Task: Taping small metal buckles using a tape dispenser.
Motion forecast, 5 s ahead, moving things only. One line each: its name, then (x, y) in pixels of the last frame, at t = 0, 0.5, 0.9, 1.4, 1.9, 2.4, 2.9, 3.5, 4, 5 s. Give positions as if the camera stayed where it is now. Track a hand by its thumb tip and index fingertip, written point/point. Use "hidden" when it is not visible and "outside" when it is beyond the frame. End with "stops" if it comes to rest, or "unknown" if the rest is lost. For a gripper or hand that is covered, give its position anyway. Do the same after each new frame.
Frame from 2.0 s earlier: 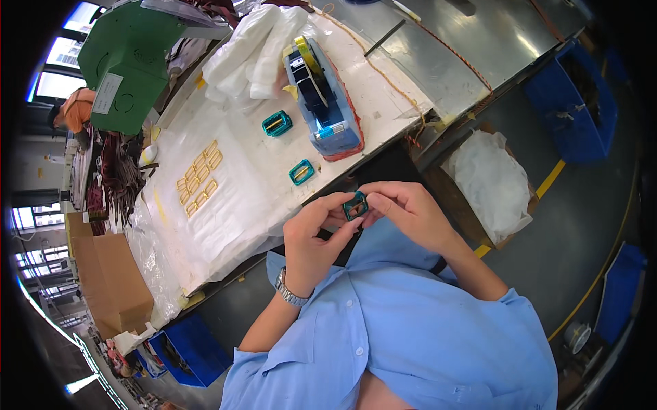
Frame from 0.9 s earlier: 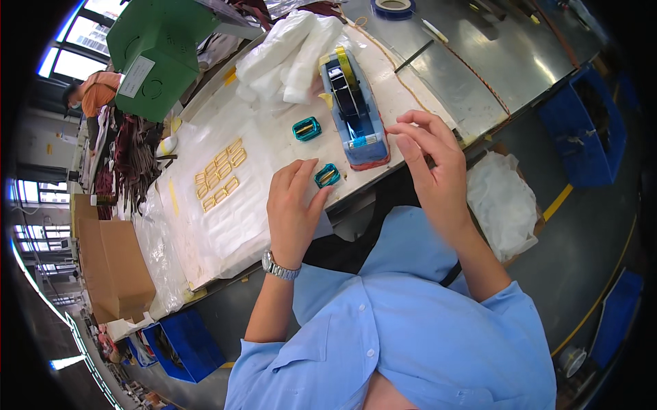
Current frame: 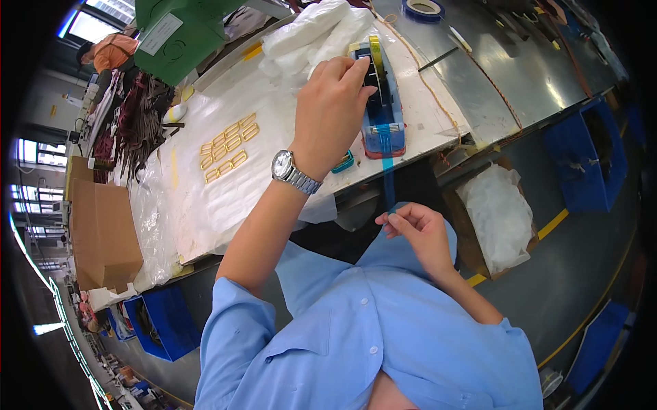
gold metal buckle: (239, 159) (239, 159) (243, 155) (281, 161) (390, 214) (392, 210) (391, 210) (389, 201) (388, 196) (389, 187)
strip of blue tape: (389, 184) (398, 182) (391, 187) (391, 189) (386, 182) (388, 178) (386, 175) (384, 171) (382, 168) (386, 165)
left hand: (371, 88)/(368, 60) (238, 153)/(236, 152) (238, 162)/(236, 160) (260, 167)/(266, 163) (380, 220)/(384, 216) (382, 212)/(386, 207) (372, 205)/(379, 198) (381, 200)/(387, 206) (377, 196)/(378, 203) (376, 193)/(380, 198)
right hand: (392, 218)/(390, 222) (403, 218)/(394, 220) (396, 224)/(387, 219) (397, 225)/(387, 220) (392, 229)/(383, 215) (396, 222)/(379, 214) (397, 212)/(380, 218) (389, 223)/(382, 224) (394, 227)/(382, 227) (378, 208)/(376, 177)

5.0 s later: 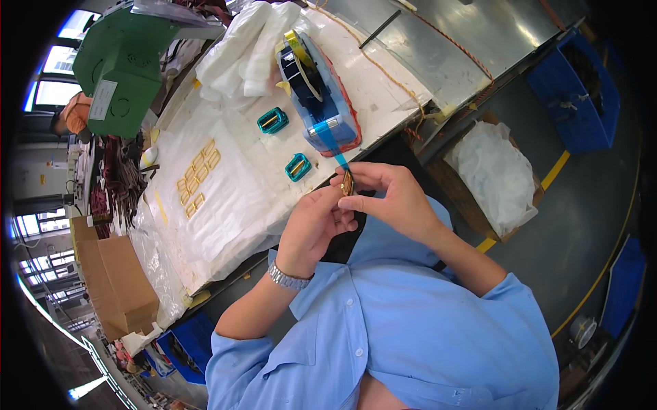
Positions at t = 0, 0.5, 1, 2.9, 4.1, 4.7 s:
gold metal buckle: (347, 183) (343, 174) (337, 165) (343, 206) (296, 164) (296, 164)
strip of blue tape: (341, 160) (338, 158) (332, 148) hidden hidden hidden
strip of blue tape: hidden hidden hidden (319, 126) (319, 126) (348, 166)
left hand: (341, 190)/(348, 193) (341, 189)/(341, 184) (334, 156)/(333, 173) (341, 220)/(336, 196) (294, 177)/(283, 156) (303, 86)/(296, 65)
right hand: (344, 207)/(337, 174) (338, 185)/(337, 180) (342, 182)/(336, 149) (355, 215)/(342, 186) (344, 119)/(346, 111) (360, 200)/(366, 201)

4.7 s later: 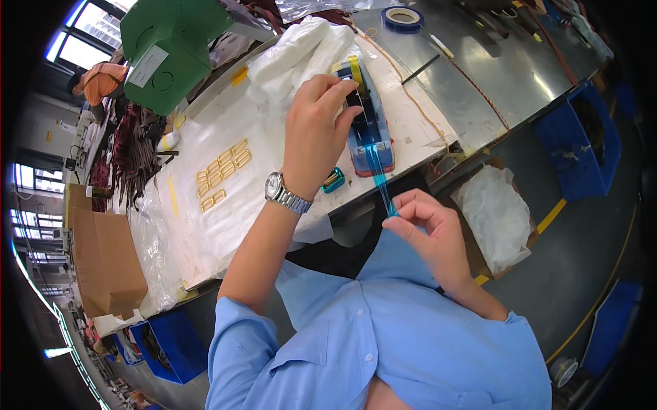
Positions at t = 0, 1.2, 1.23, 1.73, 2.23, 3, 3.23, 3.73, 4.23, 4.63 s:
gold metal buckle: (219, 196) (217, 194) (218, 194) (333, 221) (375, 226) (378, 221) (379, 222) (375, 213) (374, 205) (373, 201)
strip of blue tape: (383, 188) (378, 201) (377, 202) (379, 200) (373, 197) (374, 192) (374, 190) (370, 186) stops
left hand: (353, 108)/(351, 87) (215, 200)/(215, 197) (214, 200)/(214, 197) (323, 231)/(328, 221) (371, 232)/(374, 228) (371, 220)/(378, 219) (370, 214)/(377, 214) (370, 208)/(376, 214) (366, 203)/(365, 213) (367, 200)/(371, 206)
right hand: (388, 220)/(391, 221) (386, 235)/(378, 236) (385, 236)/(378, 236) (383, 235)/(370, 228) (383, 236)/(368, 228) (390, 223)/(369, 226) (391, 224)/(371, 228) (384, 233)/(364, 229) (378, 222)/(381, 204) (373, 219)/(368, 186)

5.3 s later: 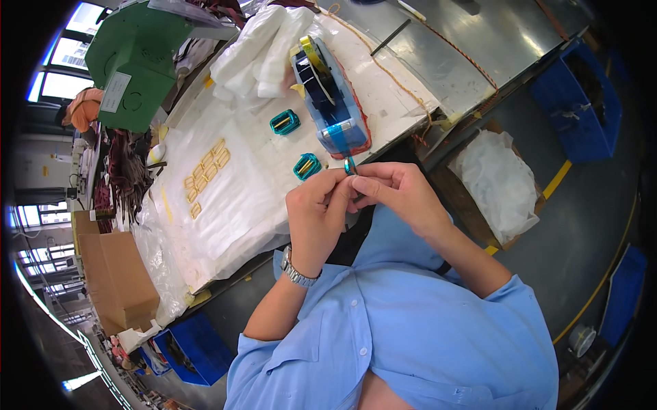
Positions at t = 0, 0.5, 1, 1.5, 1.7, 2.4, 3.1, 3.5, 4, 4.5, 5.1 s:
gold metal buckle: (350, 168) (345, 164) (340, 155) (353, 161) (366, 201) (317, 192) (308, 164) stops
gold metal buckle: (223, 158) (223, 158) (223, 158) (223, 158) (223, 158) (223, 158) (223, 158) (223, 158) (224, 155) (224, 152) (240, 164)
strip of blue tape: (348, 160) (341, 147) (338, 143) hidden hidden hidden hidden hidden hidden hidden hidden
strip of blue tape: hidden hidden hidden hidden (330, 132) (330, 132) (337, 126) (356, 167) (366, 169) (361, 174) (362, 174)
left hand: (348, 179)/(350, 178) (340, 156)/(340, 178) (330, 149)/(328, 155) (350, 179)/(352, 156) (361, 214)/(360, 191) (319, 204)/(310, 184) (306, 136)/(305, 122) (314, 80)/(312, 66) (241, 103)/(240, 95) (233, 155)/(230, 157) (235, 167)/(241, 163)
right hand: (357, 183)/(345, 178) (350, 185)/(339, 147) (340, 171)/(336, 147) (351, 171)/(349, 164) (379, 188)/(368, 196) (347, 192)/(339, 188) (338, 119)/(347, 121) (370, 191)/(373, 194) (377, 191)/(376, 199) (379, 199)/(375, 202) (377, 206)/(369, 200)

